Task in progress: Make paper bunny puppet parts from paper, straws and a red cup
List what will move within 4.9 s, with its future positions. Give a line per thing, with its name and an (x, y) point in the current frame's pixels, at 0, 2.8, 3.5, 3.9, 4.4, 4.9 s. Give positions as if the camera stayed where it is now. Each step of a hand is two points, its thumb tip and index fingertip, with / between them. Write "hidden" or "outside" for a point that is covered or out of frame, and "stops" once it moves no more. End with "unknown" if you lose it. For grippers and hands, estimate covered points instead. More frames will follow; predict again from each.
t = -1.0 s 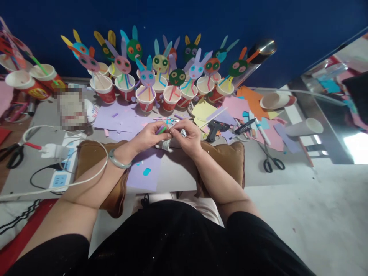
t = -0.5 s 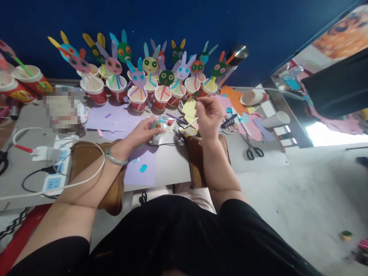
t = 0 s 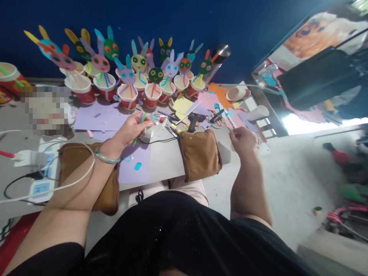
black-handled scissors: hidden (218, 128) (175, 131) (171, 130) stops
left hand: (155, 123)/(149, 124) (153, 114)/(148, 127) (155, 126)/(155, 126) stops
right hand: (230, 133)/(230, 132) (213, 127)/(221, 126) (176, 138)/(187, 131) (171, 137)/(182, 130) (172, 135)/(183, 131) (170, 140)/(183, 133)

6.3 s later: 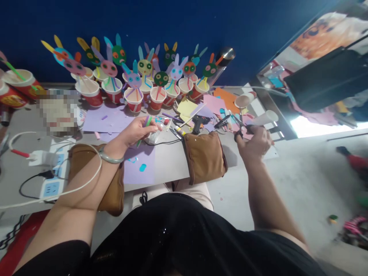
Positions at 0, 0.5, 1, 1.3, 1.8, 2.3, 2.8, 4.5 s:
bunch of green and purple straws: (145, 128) (145, 128) (145, 128) (145, 127) (141, 124) (138, 122) (134, 118) (133, 116)
black-handled scissors: (241, 127) (242, 149) stops
roll of clear tape: (151, 139) (151, 139) (151, 139) (151, 139) (149, 134) (149, 128) (146, 124) (146, 122)
left hand: (160, 129)/(155, 129) (159, 131)/(153, 129) (159, 130)/(152, 130) (159, 130)/(152, 129) (155, 124)/(148, 124) (150, 120)/(146, 119) (147, 115)/(142, 115) (145, 113)/(142, 114)
right hand: (236, 132)/(245, 131) (239, 151)/(246, 152) (242, 140)/(244, 142) (238, 141)/(239, 141) (238, 134)/(235, 135) (165, 136)/(164, 138) (159, 134)/(158, 135) (156, 123)/(155, 124)

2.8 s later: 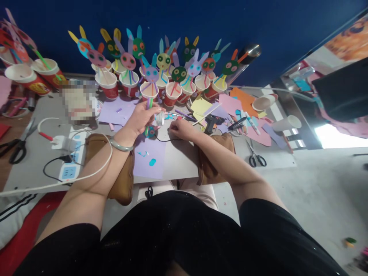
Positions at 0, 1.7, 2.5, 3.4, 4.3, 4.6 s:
bunch of green and purple straws: (149, 112) (148, 110) (157, 107) (157, 109) (168, 113) (166, 111)
roll of clear tape: (159, 119) (159, 117) (166, 116) (165, 117) (176, 119) (176, 117)
left hand: (163, 110)/(157, 110) (161, 108)/(158, 109) (170, 106)/(164, 106) (170, 107)/(165, 108) (179, 113)/(176, 115) (179, 110)/(177, 112)
right hand: (171, 131)/(170, 132) (168, 119)/(167, 121) (174, 124)/(170, 124) (179, 112)/(183, 115) (173, 121)/(177, 111) (174, 117)/(177, 113)

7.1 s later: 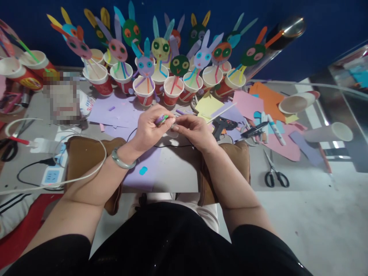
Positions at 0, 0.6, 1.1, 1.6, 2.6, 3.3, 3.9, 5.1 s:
bunch of green and purple straws: (162, 120) (164, 120) (163, 118) (167, 121) (168, 136) (170, 139) (171, 138) (170, 135)
roll of clear tape: (174, 122) (174, 125) (174, 120) (177, 118) (191, 111) (192, 109) (195, 108) (195, 108)
left hand: (175, 118)/(174, 122) (178, 117)/(175, 121) (175, 117)/(176, 117) (169, 121)/(176, 118) (183, 123)/(180, 126) (183, 126)/(185, 129) stops
right hand: (171, 127)/(171, 123) (170, 130)/(170, 121) (177, 115)/(175, 116) (179, 114)/(179, 117) (178, 119)/(188, 103) (178, 123)/(190, 101) (182, 121)/(194, 98) (181, 119)/(194, 99)

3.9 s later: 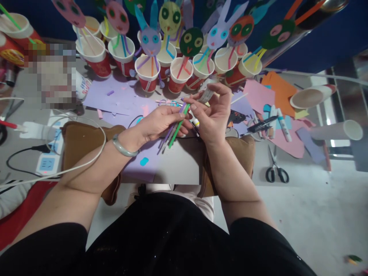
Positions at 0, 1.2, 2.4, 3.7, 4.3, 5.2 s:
bunch of green and purple straws: (175, 128) (175, 125) (176, 125) (175, 118) (179, 112) (181, 109)
roll of clear tape: (205, 96) (205, 96) (205, 96) (196, 99) (197, 101) (195, 107)
right hand: (190, 110)/(205, 84) (189, 108)/(205, 85) (189, 108)/(204, 84) (186, 108)/(187, 114) (184, 109)/(187, 115) (184, 110)/(185, 106)

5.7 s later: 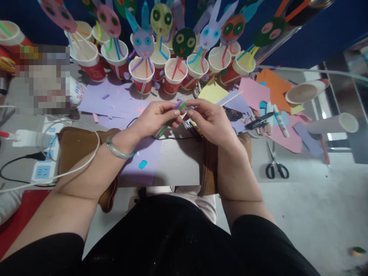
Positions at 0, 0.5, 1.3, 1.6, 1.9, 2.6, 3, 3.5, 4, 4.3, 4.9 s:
bunch of green and purple straws: (172, 117) (177, 111) (174, 125) (173, 127) (174, 130) (171, 136) (168, 135) (170, 140) (169, 138) (168, 140) (166, 149)
roll of clear tape: (188, 112) (188, 108) (183, 102) (179, 105) (180, 104) (182, 111) (177, 112) (177, 116) (184, 113) (187, 111) (189, 125)
left hand: (189, 111)/(183, 115) (188, 109)/(182, 114) (188, 115)/(187, 120) (190, 117)/(189, 123) (193, 123)/(189, 130) (189, 131)/(185, 134) (182, 131)/(185, 129) (186, 137)/(187, 134) (182, 135)/(185, 134) (187, 138)/(184, 142) (184, 156)/(179, 152)
right hand: (184, 111)/(180, 106) (185, 110)/(188, 105) (184, 108)/(185, 99) (182, 111)/(186, 98) (186, 117)/(185, 104) (188, 119)/(180, 106) (183, 118)/(180, 100) (180, 115)/(176, 98) unknown

